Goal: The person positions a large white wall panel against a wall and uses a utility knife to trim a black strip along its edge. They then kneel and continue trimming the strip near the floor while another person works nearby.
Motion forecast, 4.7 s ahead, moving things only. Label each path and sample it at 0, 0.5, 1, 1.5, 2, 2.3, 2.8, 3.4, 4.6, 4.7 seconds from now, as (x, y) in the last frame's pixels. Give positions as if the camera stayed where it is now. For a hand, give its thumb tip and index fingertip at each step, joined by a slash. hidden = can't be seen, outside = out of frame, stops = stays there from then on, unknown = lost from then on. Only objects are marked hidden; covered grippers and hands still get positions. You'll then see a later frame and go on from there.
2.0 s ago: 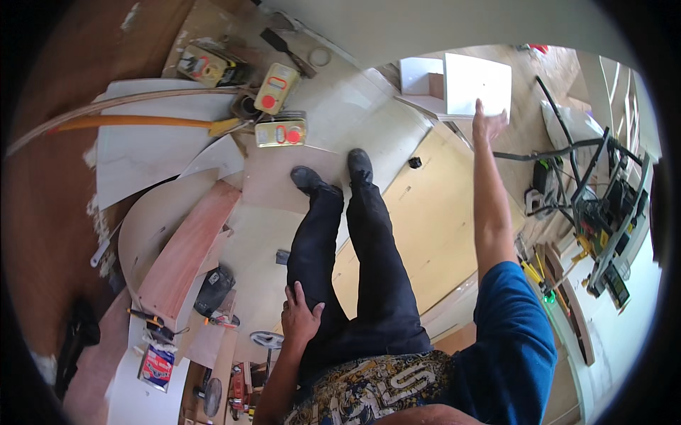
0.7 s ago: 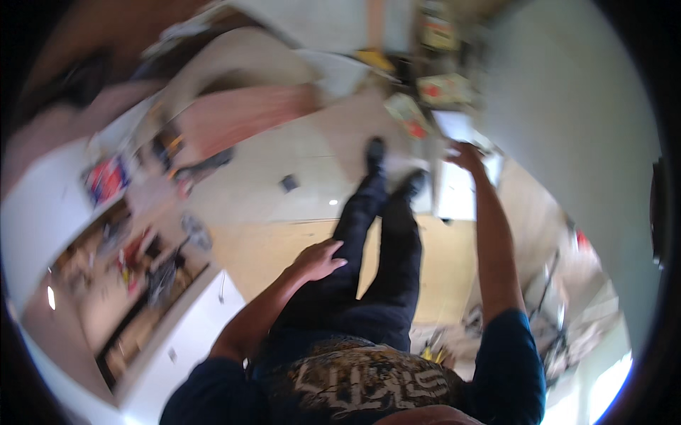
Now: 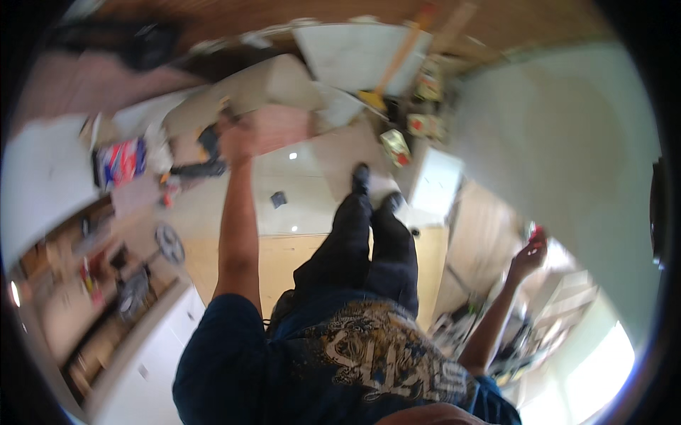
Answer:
black and yellow utility knife: (227, 113) (320, 102) (345, 72) (545, 43) hidden hidden hidden hidden hidden hidden
left hand: (250, 113)/(223, 106) (311, 111)/(313, 91) (352, 81)/(351, 74) (529, 48)/(529, 47) unknown

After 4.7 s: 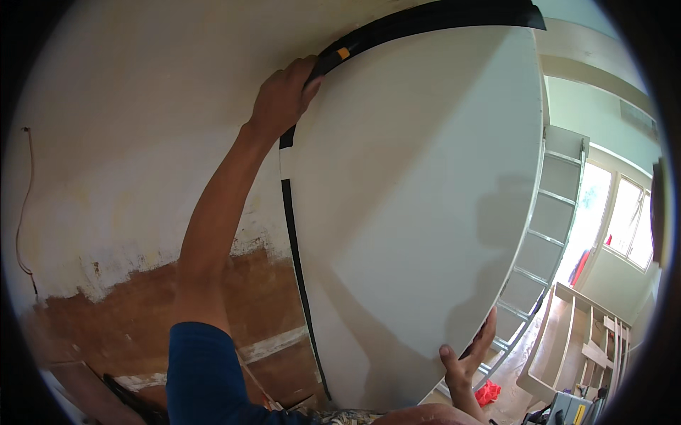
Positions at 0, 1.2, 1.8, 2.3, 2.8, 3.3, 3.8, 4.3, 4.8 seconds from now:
black and yellow utility knife: (332, 61) (289, 99) (278, 135) (279, 164) (283, 179) (443, 60) (474, 47) (419, 42) (390, 63)
left hand: (320, 77)/(315, 61) (289, 112)/(281, 104) (281, 147)/(273, 142) (285, 176)/(276, 175) (292, 192)/(280, 186) (455, 74)/(435, 60) (484, 69)/(445, 44) (428, 61)/(394, 38) (404, 78)/(379, 62)
right hand: (444, 347)/(493, 310) (445, 351)/(491, 313) (445, 351)/(490, 319) (445, 352)/(491, 318) (443, 344)/(494, 305) (431, 334)/(482, 298) (432, 331)/(483, 296) (428, 332)/(479, 297) (474, 294)/(522, 249)

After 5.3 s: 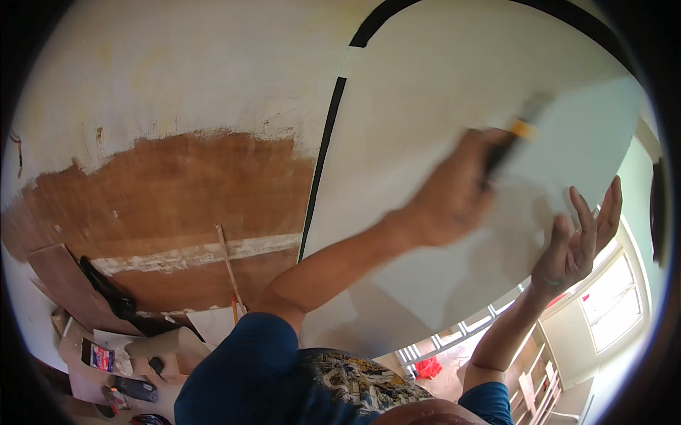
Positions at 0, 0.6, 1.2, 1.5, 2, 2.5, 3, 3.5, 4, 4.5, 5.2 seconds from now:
black and yellow utility knife: (508, 143) (584, 260) (580, 267) (582, 264) (581, 269) (577, 271) (578, 270) (575, 272) stops
black tape strip: (392, 10) (392, 10) (392, 10) (392, 10) (392, 10) (392, 10) (392, 10) (392, 10) (392, 10) (377, 24) (381, 20)
left hand: (493, 186)/(500, 134) (406, 77)/(404, 73) (365, 42)/(358, 40) (366, 43)/(363, 39) (361, 48)/(356, 48) (363, 42)/(360, 38) (359, 43)/(357, 40) (362, 42)/(356, 42) (365, 34)/(358, 35) (357, 41)/(351, 43) (360, 46)/(356, 48)
right hand: (562, 208)/(572, 187) (602, 273)/(597, 212) (597, 274)/(593, 214) (601, 274)/(594, 211) (597, 281)/(593, 212) (595, 282)/(592, 214) (594, 282)/(591, 215) (592, 285)/(591, 216) (591, 284)/(588, 215) (590, 280)/(587, 212) (588, 278)/(583, 210)

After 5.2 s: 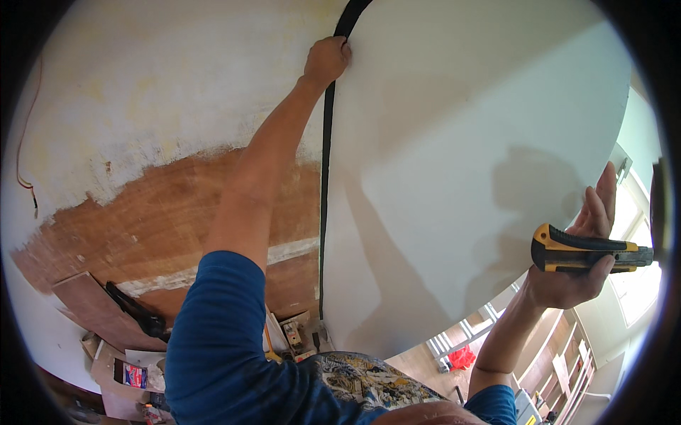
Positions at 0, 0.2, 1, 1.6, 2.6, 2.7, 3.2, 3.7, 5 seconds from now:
black and yellow utility knife: (588, 253) (589, 255) (589, 251) (599, 256) (596, 253) (587, 255) (608, 221) (545, 15) outside
black tape strip: (353, 16) (352, 16) (440, 7) (588, 100) (577, 149) (577, 149) (577, 149) (577, 149) (593, 171)
left hand: (346, 45)/(343, 47) (343, 42)/(340, 41) (482, 76)/(482, 76) (525, 332)/(532, 332) (388, 303)/(373, 306) (377, 293)/(362, 293) (557, 282)/(597, 204) (533, 30)/(525, 5) outside
right hand: (606, 263)/(595, 185) (606, 268)/(597, 187) (610, 260)/(594, 190) (613, 263)/(609, 211) (611, 265)/(602, 201) (604, 264)/(586, 193) (617, 229)/(606, 148) unknown

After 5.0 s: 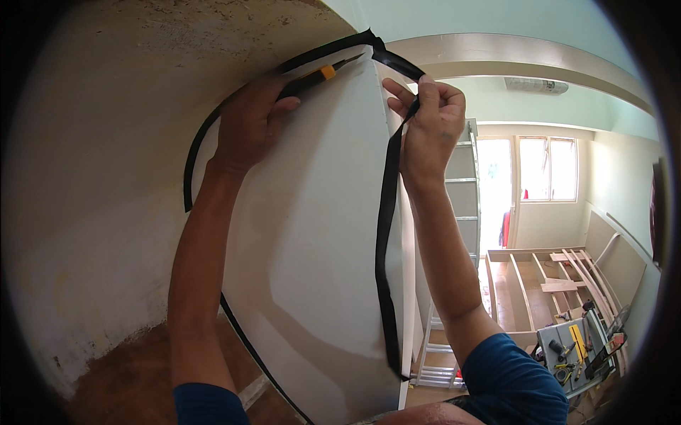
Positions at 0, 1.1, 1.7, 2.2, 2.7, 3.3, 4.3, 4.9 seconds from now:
black and yellow utility knife: (313, 79) (318, 70) (320, 68) (309, 69) (303, 75) (264, 235) (322, 366) (353, 358)
black tape strip: (388, 197) (383, 198) (386, 197) (402, 195) (538, 268) (412, 334) (405, 347) (393, 348)
left hand: (295, 99)/(291, 78) (300, 89)/(294, 69) (304, 90)/(293, 70) (294, 88)/(286, 70) (292, 95)/(280, 77) (284, 256)/(270, 252) (342, 369)/(352, 349) (383, 374)/(393, 349)
right hand: (428, 77)/(427, 86) (394, 73)/(385, 54) (391, 74)/(387, 55) (419, 70)/(412, 56) (567, 137)/(573, 131) (385, 266)/(395, 257) (363, 292)/(374, 264) (361, 304)/(377, 259)

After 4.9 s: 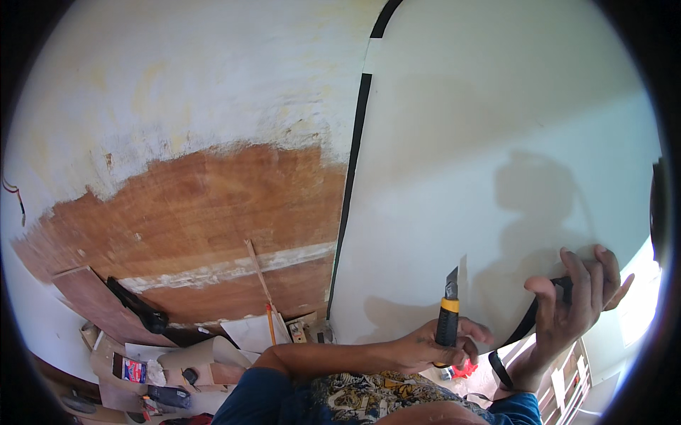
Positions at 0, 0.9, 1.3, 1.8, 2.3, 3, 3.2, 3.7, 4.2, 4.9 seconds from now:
black and yellow utility knife: (448, 317) (497, 324) (425, 303) (283, 263) (272, 293) (261, 330) (255, 325) (273, 310) (276, 296) (336, 298)
black tape strip: (498, 351) (518, 344) (484, 327) (326, 289) hidden hidden hidden (286, 319) (297, 314) (368, 311)
left hand: (460, 357)/(483, 337) (507, 363)/(515, 351) (443, 341)/(436, 330) (295, 275)/(290, 266) (290, 309)/(289, 307) (273, 347)/(274, 346) (268, 338)/(268, 338) (283, 323)/(276, 324) (283, 310)/(279, 307) (359, 321)/(367, 301)
right hand: (521, 288)/(566, 256) (541, 298)/(573, 258) (529, 350)/(556, 268) (546, 275)/(556, 261) (581, 294)/(596, 275) (569, 276)/(621, 239) (573, 276)/(620, 239) (568, 279)/(616, 247) (574, 280)/(617, 251) (374, 320)/(374, 296)

